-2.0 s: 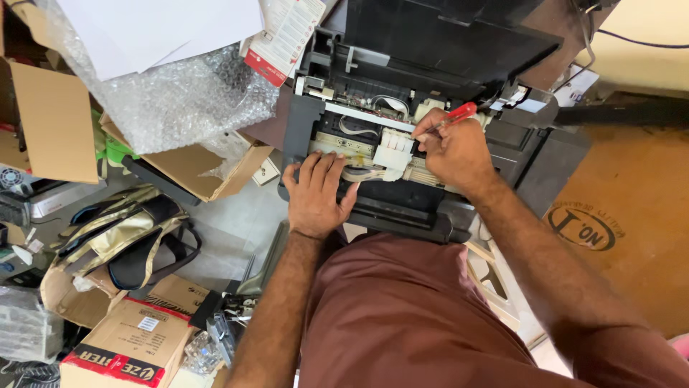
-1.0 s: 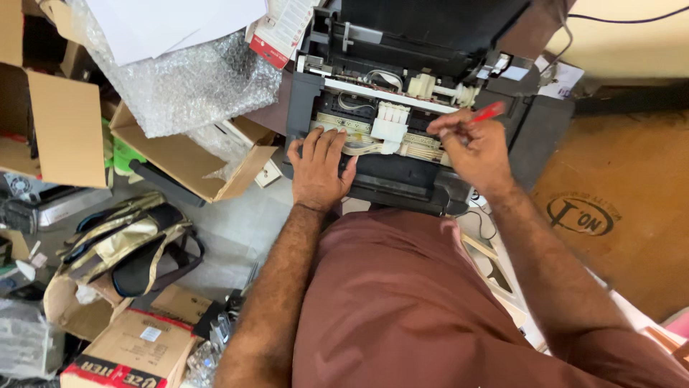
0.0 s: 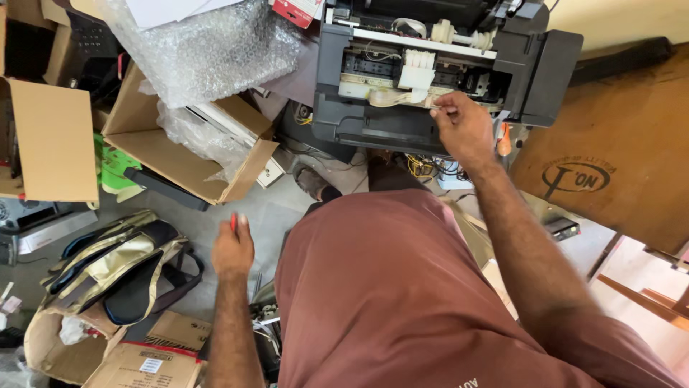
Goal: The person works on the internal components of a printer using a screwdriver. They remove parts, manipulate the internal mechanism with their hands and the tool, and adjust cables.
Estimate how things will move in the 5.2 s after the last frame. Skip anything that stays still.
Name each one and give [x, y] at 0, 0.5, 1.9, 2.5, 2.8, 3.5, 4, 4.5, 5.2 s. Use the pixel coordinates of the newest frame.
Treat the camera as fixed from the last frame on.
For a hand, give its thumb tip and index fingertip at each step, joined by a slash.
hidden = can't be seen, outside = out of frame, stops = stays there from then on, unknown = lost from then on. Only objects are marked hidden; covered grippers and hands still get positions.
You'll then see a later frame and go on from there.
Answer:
red-handled screwdriver: [234, 223] [261, 293] [265, 293] [267, 296] [265, 289] [257, 262] [253, 247] [255, 232] [398, 163]
left hand: [245, 219]/[235, 229] [274, 284]/[276, 296] [276, 283]/[278, 294] [278, 285]/[280, 296] [277, 280]/[278, 292] [270, 256]/[265, 269] [269, 242]/[261, 257] [271, 230]/[261, 245] [398, 180]/[384, 152]
right hand: [435, 113]/[439, 105] [415, 109]/[421, 91] [424, 104]/[426, 96] [422, 102]/[432, 87] [414, 104]/[429, 91] [423, 97]/[430, 94] [426, 122]/[433, 109] [421, 119]/[426, 113] [387, 166]/[393, 154]

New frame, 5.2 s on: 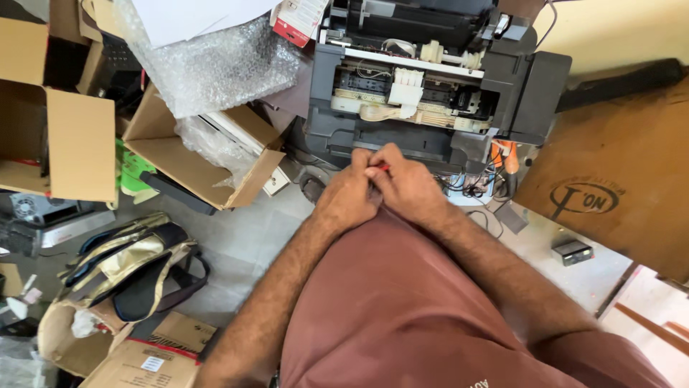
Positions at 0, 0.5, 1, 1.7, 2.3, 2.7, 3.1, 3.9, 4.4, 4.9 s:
red-handled screwdriver: [382, 169] hidden hidden hidden [423, 93] [425, 94] [422, 89] [423, 92] [453, 93] [488, 95]
left hand: [383, 186]/[371, 158] [378, 158]/[352, 104] [378, 155]/[351, 106] unknown
right hand: [368, 170]/[376, 159] [450, 101]/[454, 97] [431, 98]/[438, 95] [429, 94]/[439, 93] [434, 95]/[434, 88] [432, 87]/[435, 77] [427, 89]/[429, 71] [428, 81]/[437, 69] [442, 76]/[451, 60] [481, 99]/[500, 80]

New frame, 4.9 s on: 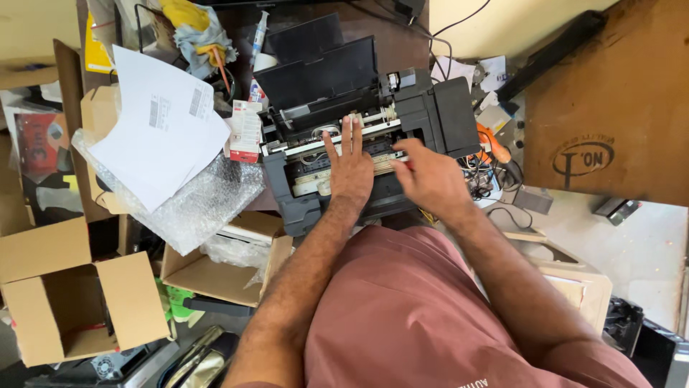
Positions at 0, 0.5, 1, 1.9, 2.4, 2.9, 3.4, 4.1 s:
red-handled screwdriver: [396, 160] [446, 160] [339, 180] [326, 179] [318, 168] [358, 167] [357, 173] [359, 155]
small metal part: hidden hidden [251, 362] outside outside outside outside outside
left hand: [364, 163]/[358, 164] [311, 198]/[313, 198] [256, 353]/[248, 352] [281, 385]/[279, 387] outside outside outside outside
right hand: [393, 165]/[399, 146] [428, 156]/[428, 159] [326, 195]/[336, 168] [329, 192]/[322, 174] [326, 180]/[326, 161] [354, 171]/[350, 160] [348, 185]/[348, 165] [351, 173]/[353, 151]

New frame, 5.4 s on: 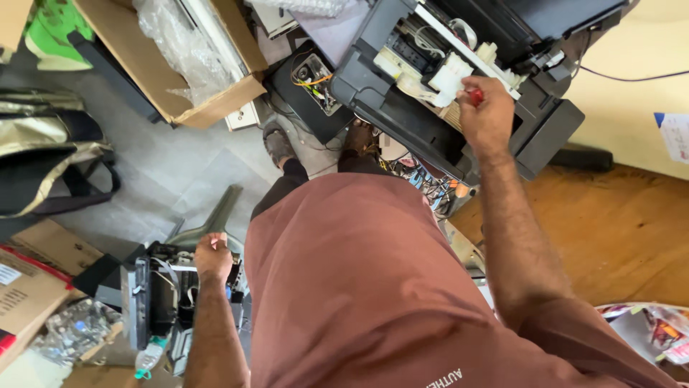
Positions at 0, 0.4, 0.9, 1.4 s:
red-handled screwdriver: [473, 97] [448, 125] [466, 178] [500, 243]
small metal part: [215, 242] [249, 140] [308, 36] hidden
left hand: [224, 235]/[221, 237] [264, 134]/[261, 132] [320, 36]/[318, 38] [357, 17]/[353, 11]
right hand: [460, 92]/[467, 82] [427, 119]/[431, 108] [445, 165]/[452, 154] [488, 229]/[498, 222]

